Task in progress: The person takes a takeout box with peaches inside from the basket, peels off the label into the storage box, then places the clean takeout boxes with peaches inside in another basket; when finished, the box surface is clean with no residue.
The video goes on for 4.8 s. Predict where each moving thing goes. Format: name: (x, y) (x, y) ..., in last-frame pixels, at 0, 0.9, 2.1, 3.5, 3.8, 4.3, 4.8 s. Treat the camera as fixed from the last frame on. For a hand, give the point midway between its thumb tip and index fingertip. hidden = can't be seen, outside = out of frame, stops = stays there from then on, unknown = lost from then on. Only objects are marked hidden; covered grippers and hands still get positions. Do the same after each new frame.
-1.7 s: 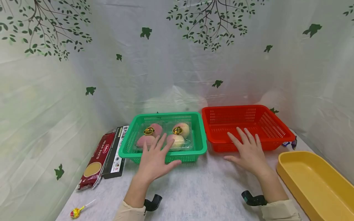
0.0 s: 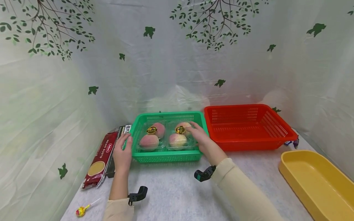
clear takeout box of yellow-pink peaches: (181, 136) (180, 135) (181, 134) (188, 126) (199, 131) (221, 142) (228, 161)
black and gold label sticker: (180, 130) (177, 129) (178, 127) (190, 119) (202, 122) (224, 134) (232, 152)
left hand: (126, 135) (125, 139) stops
right hand: (183, 125) (180, 130) (180, 127) (197, 125) (210, 129) (233, 140) (241, 157)

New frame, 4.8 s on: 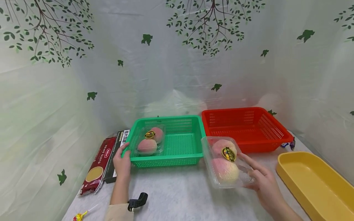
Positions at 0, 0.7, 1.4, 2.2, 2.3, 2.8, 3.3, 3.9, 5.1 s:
clear takeout box of yellow-pink peaches: (226, 163) (232, 174) (226, 179) (226, 182) (226, 181) (222, 185) (218, 186) stops
black and gold label sticker: (229, 154) (235, 165) (227, 171) (226, 174) (226, 173) (222, 177) (216, 180) stops
left hand: (123, 146) (116, 137) (182, 163) (206, 182) (207, 182) (197, 175) (189, 167) (194, 173) (194, 173)
right hand: (238, 159) (245, 173) (235, 179) (223, 158) (220, 160) (222, 168) (224, 172) (208, 172) (208, 172)

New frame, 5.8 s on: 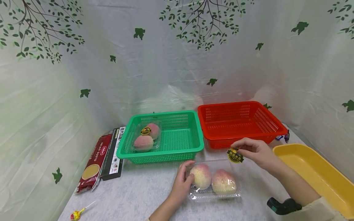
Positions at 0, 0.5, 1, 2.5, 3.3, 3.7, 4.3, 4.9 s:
black and gold label sticker: (235, 156) (271, 146) (291, 153) (287, 166) stops
left hand: (189, 168) (189, 168) (189, 168) (189, 168) (183, 177) (184, 177) (187, 173) (187, 166)
right hand: (229, 148) (267, 139) (285, 148) (288, 149) (273, 130) stops

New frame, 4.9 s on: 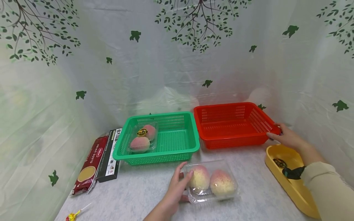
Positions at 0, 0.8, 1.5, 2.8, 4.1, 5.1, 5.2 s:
clear takeout box of yellow-pink peaches: (212, 182) (212, 187) (213, 141) (217, 117) (218, 125) stops
left hand: (184, 166) (185, 169) (183, 136) (203, 112) (207, 125) (204, 127) (203, 126)

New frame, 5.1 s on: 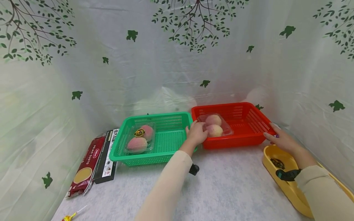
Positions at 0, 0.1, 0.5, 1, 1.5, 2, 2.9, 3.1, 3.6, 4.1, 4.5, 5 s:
clear takeout box of pink peaches: (141, 139) (141, 139) (141, 139) (141, 139) (141, 139) (141, 139) (141, 139) (141, 139) (140, 138) (140, 138) (146, 137) (150, 136)
left hand: (202, 128) (201, 127) (201, 132) (189, 141) (160, 141) (121, 140) (111, 147) stops
right hand: (261, 129) (261, 129) (261, 128) (258, 126) (221, 125) (191, 130) (151, 131) (146, 134) (142, 140) (146, 138) (151, 133) (153, 131)

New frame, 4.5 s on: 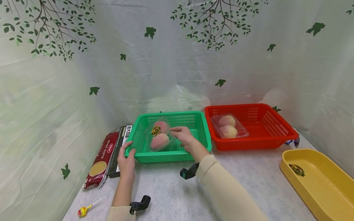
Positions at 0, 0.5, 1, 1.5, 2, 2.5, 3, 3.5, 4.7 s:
clear takeout box of pink peaches: (159, 135) (163, 134) (162, 135) (163, 136) (169, 127) (187, 128) (215, 140) (232, 157) (231, 169)
right hand: (165, 131) (167, 129) (167, 129) (168, 130) (177, 122) (200, 124) (230, 137) (250, 154) (246, 168)

